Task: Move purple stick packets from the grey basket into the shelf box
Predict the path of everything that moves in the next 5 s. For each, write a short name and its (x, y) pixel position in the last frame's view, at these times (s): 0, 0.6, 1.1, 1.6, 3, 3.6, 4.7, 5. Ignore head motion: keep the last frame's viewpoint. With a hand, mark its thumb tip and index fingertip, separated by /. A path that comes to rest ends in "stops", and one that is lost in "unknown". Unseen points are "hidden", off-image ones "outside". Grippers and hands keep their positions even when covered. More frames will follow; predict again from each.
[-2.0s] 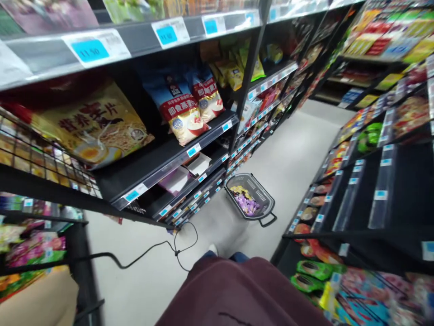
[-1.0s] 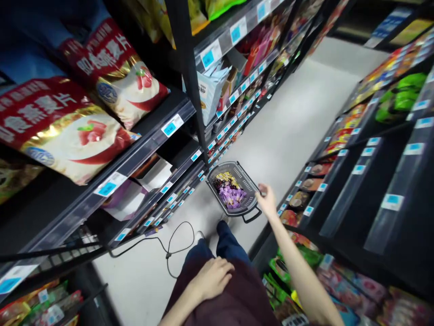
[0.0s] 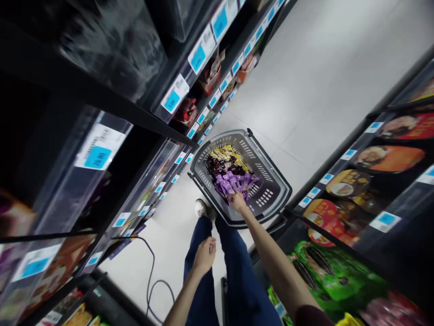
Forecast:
grey shopping basket: (239, 177) (239, 177) (237, 188) (231, 195) (216, 272) stops
purple stick packet: hidden (244, 200) (244, 204) (249, 210) (227, 190) (225, 196) (227, 197) (225, 200)
left hand: (213, 245)/(217, 242) (227, 221)/(231, 218) (224, 198)/(225, 197) (226, 195)/(224, 192) (220, 196)/(221, 196) (221, 205)/(220, 199) (220, 201)/(220, 193) (218, 204)/(222, 201)
right hand: (232, 202)/(227, 197) (245, 201)/(245, 195) (245, 203)/(243, 197) (248, 210)/(246, 208) (216, 204)/(219, 196) (218, 207)/(219, 200) (228, 198)/(235, 199) (224, 206)/(236, 197)

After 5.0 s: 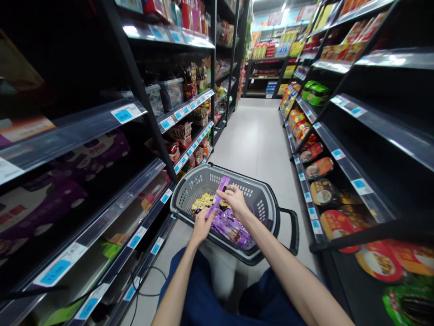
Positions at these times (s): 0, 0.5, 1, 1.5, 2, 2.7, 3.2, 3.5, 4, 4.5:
left hand: (214, 211)/(218, 214) (212, 210)/(213, 213) (212, 212)/(214, 217) (218, 218)/(215, 213) (216, 220)/(212, 219) (210, 212)/(214, 214) (209, 212)/(212, 215) (209, 213)/(211, 211) (217, 219)/(211, 213) (214, 216)/(209, 211)
right hand: (216, 191)/(227, 188) (217, 187)/(219, 190) (220, 191)/(220, 191) (220, 193)/(220, 189) (219, 191)/(225, 193) (217, 191)/(219, 191) stops

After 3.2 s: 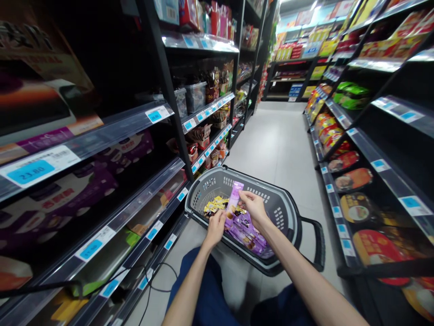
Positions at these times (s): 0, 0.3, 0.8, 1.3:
left hand: (225, 213)/(228, 217) (225, 214)/(228, 213) (234, 221)/(227, 214) (230, 218)/(225, 213)

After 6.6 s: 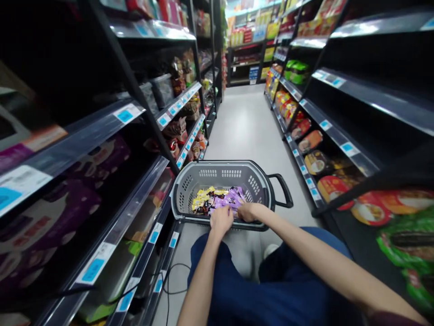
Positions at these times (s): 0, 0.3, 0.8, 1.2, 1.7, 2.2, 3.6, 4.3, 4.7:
grey shopping basket: (222, 194) (224, 191) (224, 192) (221, 197) (222, 198) (224, 203) stops
left hand: (230, 209)/(229, 210) (231, 209)/(229, 211) (234, 210)/(232, 213) (233, 217)/(231, 221) (233, 218)/(232, 219) (234, 219)/(234, 218) (222, 204)/(218, 203) (220, 201)/(216, 199) (212, 199)/(215, 198)
right hand: (246, 218)/(244, 220) (248, 216)/(245, 219) (247, 212)/(246, 210) unknown

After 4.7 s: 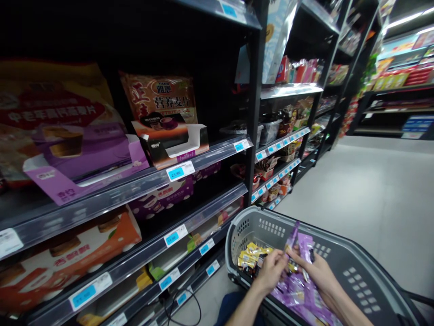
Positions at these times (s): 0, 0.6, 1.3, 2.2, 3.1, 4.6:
purple stick packet: (292, 242) (296, 241) (299, 240) (292, 235) (273, 236) (71, 100)
purple stick packet: (306, 255) (314, 255) (316, 250) (316, 252) (300, 256) hidden
left hand: (288, 257)/(290, 258) (294, 264)/(290, 255) (293, 261)/(284, 252) (292, 258)/(288, 253) (280, 251)/(278, 253) (81, 111)/(78, 115)
right hand: (286, 253)/(291, 249) (292, 248)/(300, 248) (296, 242)/(301, 247) (295, 244)/(297, 245) (285, 260)/(291, 264) unknown

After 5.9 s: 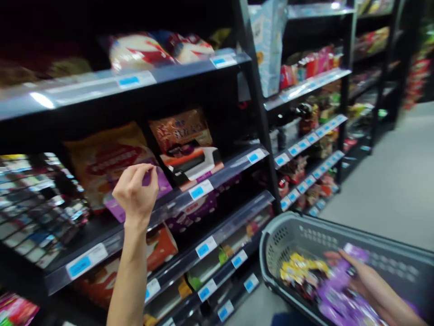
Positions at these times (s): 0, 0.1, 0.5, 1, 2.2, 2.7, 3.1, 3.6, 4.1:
purple stick packet: hidden (339, 265) (354, 267) (340, 264) (344, 263) (339, 256) stops
left hand: (155, 171)/(155, 167) (201, 188)/(200, 182) (337, 286)/(341, 277) (334, 286)/(328, 282) (338, 296)/(326, 280) (330, 281)/(327, 271) (327, 278)/(326, 269) (329, 279)/(327, 270) (325, 275)/(323, 266)

